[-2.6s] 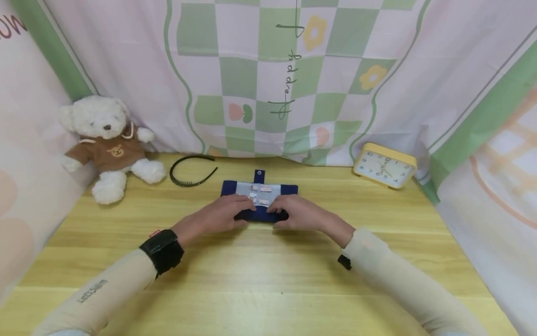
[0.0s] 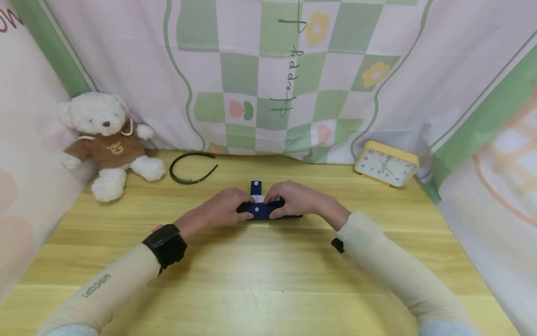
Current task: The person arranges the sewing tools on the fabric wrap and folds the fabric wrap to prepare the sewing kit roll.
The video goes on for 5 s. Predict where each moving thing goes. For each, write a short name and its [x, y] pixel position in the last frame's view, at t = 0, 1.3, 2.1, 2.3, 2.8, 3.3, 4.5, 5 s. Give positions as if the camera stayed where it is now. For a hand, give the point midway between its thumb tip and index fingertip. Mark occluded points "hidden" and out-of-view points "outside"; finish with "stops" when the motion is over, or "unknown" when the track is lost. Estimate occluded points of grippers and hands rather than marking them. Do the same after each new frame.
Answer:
right hand: [278, 210] [279, 207] [278, 189] [274, 185] [271, 183] [268, 181] [268, 187] [266, 195]

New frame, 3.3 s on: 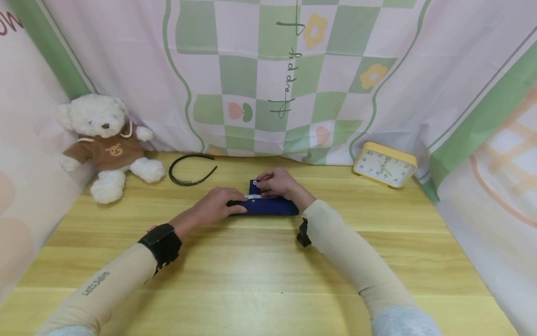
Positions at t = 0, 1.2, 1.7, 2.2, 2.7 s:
right hand: [267, 182] [267, 189] [265, 196] [264, 204] [264, 208]

